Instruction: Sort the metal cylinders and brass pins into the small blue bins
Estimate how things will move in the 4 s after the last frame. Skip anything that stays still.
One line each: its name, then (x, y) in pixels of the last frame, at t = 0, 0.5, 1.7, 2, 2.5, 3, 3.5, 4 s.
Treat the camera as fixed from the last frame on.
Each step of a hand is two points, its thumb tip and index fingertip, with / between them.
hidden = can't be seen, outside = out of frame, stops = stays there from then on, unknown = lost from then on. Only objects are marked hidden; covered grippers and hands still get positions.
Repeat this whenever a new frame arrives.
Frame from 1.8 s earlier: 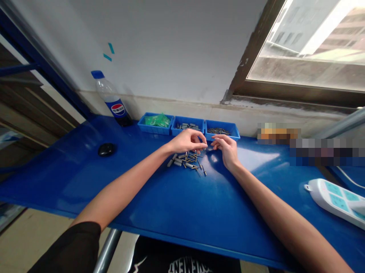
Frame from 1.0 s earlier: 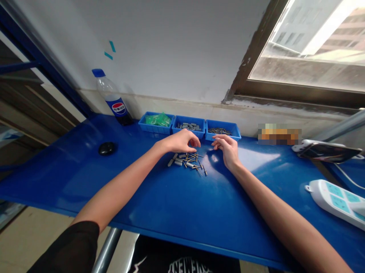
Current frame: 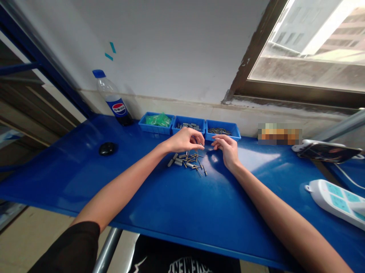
thin brass pin: hidden hidden hidden hidden (194, 153) (202, 143) hidden hidden
left hand: (205, 149)/(204, 147) (193, 128)/(197, 119) (188, 150)/(194, 150) (193, 153)/(201, 152) (190, 153)/(195, 154) (200, 145)/(199, 141) (191, 155)/(196, 153) (200, 145)/(204, 145)
right hand: (216, 139)/(213, 138) (216, 139)/(213, 139) (216, 139)/(212, 138) (215, 139)/(212, 138) (215, 139)/(212, 139) (205, 146)/(203, 141) (220, 139)/(221, 126) (215, 140)/(212, 136)

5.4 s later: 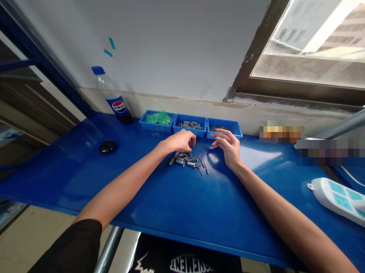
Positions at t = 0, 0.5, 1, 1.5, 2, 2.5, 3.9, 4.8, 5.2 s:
left hand: (189, 150)/(193, 148) (203, 140)/(202, 137) (204, 144)/(202, 143) (191, 154)/(194, 149) (198, 142)/(205, 140) (204, 139)/(203, 136) (204, 140)/(205, 138) (209, 156)/(216, 153) unknown
right hand: (217, 138)/(216, 131) (207, 145)/(205, 140) (209, 145)/(207, 141) (220, 137)/(219, 124) (216, 139)/(212, 134) (209, 143)/(207, 138) (213, 139)/(211, 135) (223, 137)/(224, 128) (224, 137)/(222, 131)

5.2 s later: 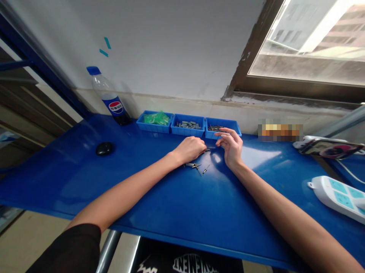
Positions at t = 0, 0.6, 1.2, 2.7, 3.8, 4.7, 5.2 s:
thin brass pin: hidden hidden hidden hidden (197, 152) (206, 142) hidden
right hand: (223, 136)/(221, 130) (221, 136)/(218, 132) (208, 140)/(207, 139) (216, 136)/(213, 131) (217, 138)/(217, 127) (209, 141)/(208, 139) (217, 137)/(217, 127)

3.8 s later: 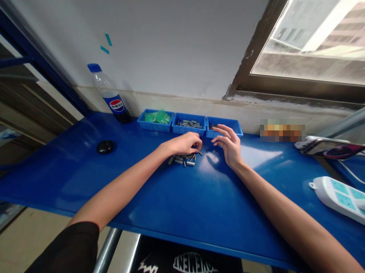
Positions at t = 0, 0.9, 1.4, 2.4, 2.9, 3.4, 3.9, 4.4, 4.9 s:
thin brass pin: (197, 151) (207, 141) hidden hidden hidden hidden hidden hidden hidden
thin brass pin: hidden (200, 155) (200, 156) (206, 140) hidden hidden hidden hidden hidden
thin brass pin: hidden hidden hidden hidden hidden hidden (197, 143) (204, 139) (206, 140)
left hand: (198, 152)/(199, 153) (205, 143)/(204, 139) (196, 155)/(199, 157) (203, 143)/(204, 138) (198, 153)/(197, 147) (190, 152)/(196, 152) (194, 146)/(201, 143) (204, 139)/(205, 136) (207, 141)/(205, 139)
right hand: (218, 137)/(219, 126) (210, 141)/(209, 138) (218, 136)/(218, 126) (210, 141)/(208, 139) (221, 136)/(217, 128) (220, 137)/(217, 128) (219, 137)/(216, 130) (211, 141)/(208, 136) (209, 143)/(208, 139)

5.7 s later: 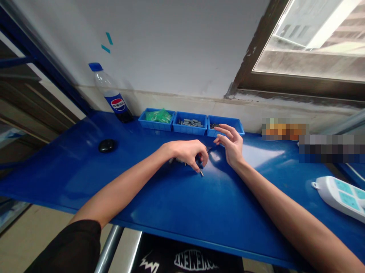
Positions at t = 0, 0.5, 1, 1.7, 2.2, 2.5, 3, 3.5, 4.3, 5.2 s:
thin brass pin: (201, 171) (206, 144) (205, 139) hidden hidden hidden hidden hidden hidden hidden
left hand: (200, 171)/(204, 170) (202, 145)/(204, 144) (203, 141)/(204, 139) (192, 146)/(192, 144) (193, 146)/(193, 147) (195, 145)/(195, 145) (191, 152)/(191, 149) (189, 146)/(191, 147) (189, 151)/(189, 143) (195, 138)/(194, 137)
right hand: (218, 134)/(220, 126) (214, 137)/(213, 134) (208, 142)/(208, 139) (205, 144)/(202, 142) (197, 146)/(195, 148) (200, 145)/(199, 144) (214, 138)/(218, 127) (212, 138)/(211, 132) (221, 133)/(220, 127) (209, 139)/(207, 136)

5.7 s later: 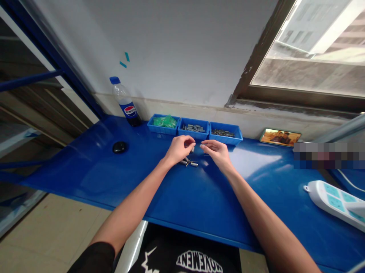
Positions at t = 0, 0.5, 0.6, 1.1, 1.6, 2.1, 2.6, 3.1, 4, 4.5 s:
thin brass pin: hidden hidden hidden (199, 161) (199, 161) (201, 153) (203, 145) (203, 143) hidden hidden
bunch of silver metal cylinders: (187, 162) (187, 162) (187, 162) (187, 162) (187, 162) (187, 162) (187, 162) (187, 162) (187, 159) (193, 156)
left hand: (197, 144)/(197, 143) (195, 148)/(199, 145) (199, 146)/(200, 142) (201, 148)/(200, 142) (201, 154)/(199, 153) (196, 155)/(204, 150) (203, 145)/(202, 144) (203, 144)/(201, 143) (189, 169)/(191, 155) (191, 153)/(193, 153)
right hand: (201, 146)/(201, 142) (204, 144)/(204, 139) (203, 145)/(203, 141) (203, 148)/(202, 146) (210, 145)/(212, 132) (213, 144)/(211, 137) (206, 145)/(205, 141) (206, 145)/(205, 142) (219, 141)/(216, 135) (215, 142)/(213, 137)

